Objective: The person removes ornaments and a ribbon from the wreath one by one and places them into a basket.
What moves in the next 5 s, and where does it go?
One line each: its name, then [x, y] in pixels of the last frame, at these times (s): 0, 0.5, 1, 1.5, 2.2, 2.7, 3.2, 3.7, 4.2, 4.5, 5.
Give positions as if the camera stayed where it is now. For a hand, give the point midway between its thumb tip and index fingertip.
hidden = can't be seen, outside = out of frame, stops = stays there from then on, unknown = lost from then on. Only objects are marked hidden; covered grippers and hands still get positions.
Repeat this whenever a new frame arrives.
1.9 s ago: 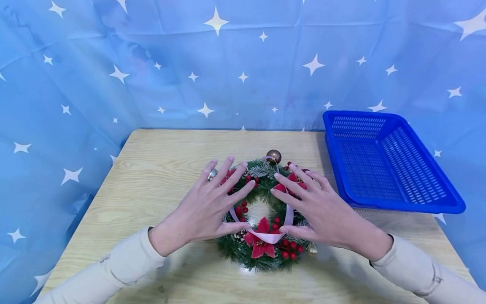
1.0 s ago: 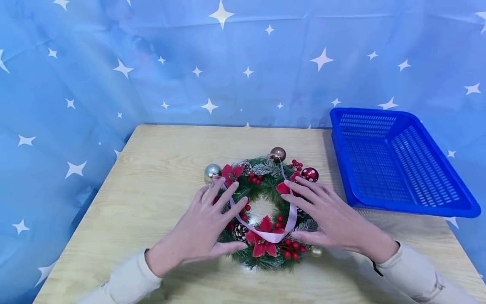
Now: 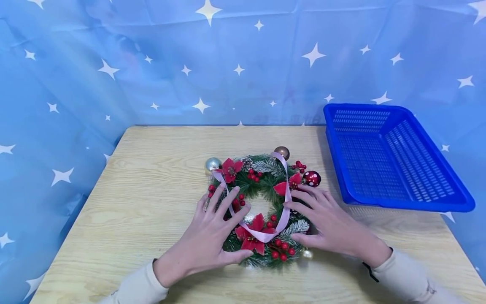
small pale gold ball ornament: [307, 253] [307, 253] [307, 253] [301, 253] [313, 239] [327, 226] [347, 204] [369, 184] [380, 170] [379, 170] [368, 170]
left hand: [258, 229] [257, 229] [257, 228] [257, 227] [255, 227] [252, 231] [250, 234] stops
right hand: [293, 220] [301, 226] [309, 251] [301, 259] [312, 241] [327, 227] [350, 208] [370, 187] [382, 172] [381, 170] [371, 172]

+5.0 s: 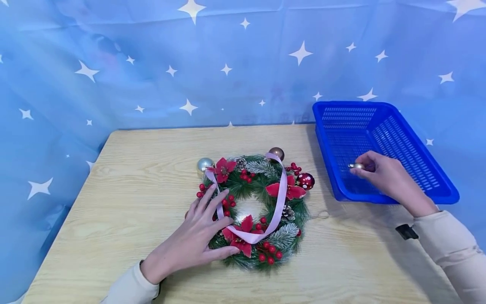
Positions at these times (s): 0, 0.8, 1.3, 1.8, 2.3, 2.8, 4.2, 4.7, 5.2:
small pale gold ball ornament: [358, 167] [352, 183] [351, 184] stops
red polka-dot ball ornament: [307, 182] [305, 188] [305, 188] [306, 188] [307, 192] [308, 193] hidden hidden hidden
shiny bronze ball ornament: [276, 155] [276, 158] [276, 158] [277, 158] [280, 160] [281, 161] [283, 163] [287, 165] [289, 167]
left hand: [241, 240] [233, 236] [232, 215] [229, 214] [229, 214] [228, 212] [230, 221] [230, 219] [231, 215]
right hand: [360, 169] [356, 184] [355, 184] [356, 187] [355, 180] [348, 170] [276, 221] [282, 212] [285, 207]

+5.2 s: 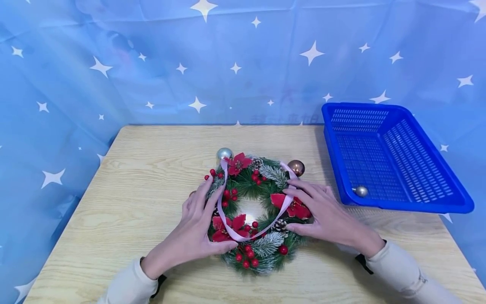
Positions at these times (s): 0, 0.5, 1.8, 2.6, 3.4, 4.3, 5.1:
red polka-dot ball ornament: hidden hidden [309, 228] [309, 227] [310, 226] [323, 206] [363, 175]
shiny bronze ball ornament: [296, 168] [299, 172] [305, 180] hidden [306, 183] stops
right hand: [291, 208] [293, 207] [293, 214] [317, 222] [313, 228] [329, 207] [369, 176]

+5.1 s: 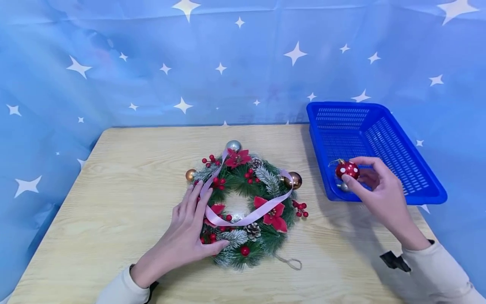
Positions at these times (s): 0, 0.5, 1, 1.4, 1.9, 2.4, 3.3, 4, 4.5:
red polka-dot ball ornament: [347, 171] [359, 163] [358, 167] [355, 173] [351, 174] stops
right hand: [352, 172] [364, 162] [360, 168] [358, 175] [358, 173] [364, 168] [317, 204] [287, 217] [276, 215]

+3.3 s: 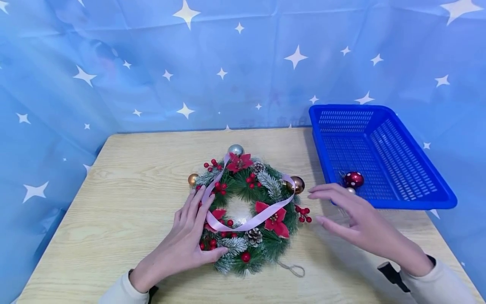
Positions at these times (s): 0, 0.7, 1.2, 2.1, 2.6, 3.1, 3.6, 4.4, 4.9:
shiny bronze ball ornament: [296, 185] [297, 187] [298, 186] hidden hidden hidden [298, 214] [298, 219] [298, 222]
right hand: [319, 209] [289, 222] [278, 220] [284, 216] [278, 217] [277, 220] [281, 210] [279, 216] [294, 213]

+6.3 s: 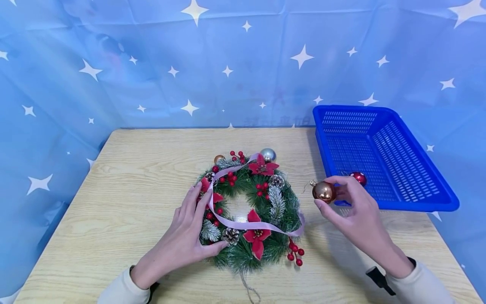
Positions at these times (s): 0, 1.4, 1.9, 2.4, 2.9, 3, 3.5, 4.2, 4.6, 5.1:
shiny bronze ball ornament: [323, 193] [359, 172] [371, 169] [377, 177] [375, 186] [375, 187] [372, 190] [370, 189] stops
right hand: [327, 195] [364, 171] [374, 168] [379, 176] [381, 186] [380, 188] [376, 190] [364, 175] [325, 194] [285, 216]

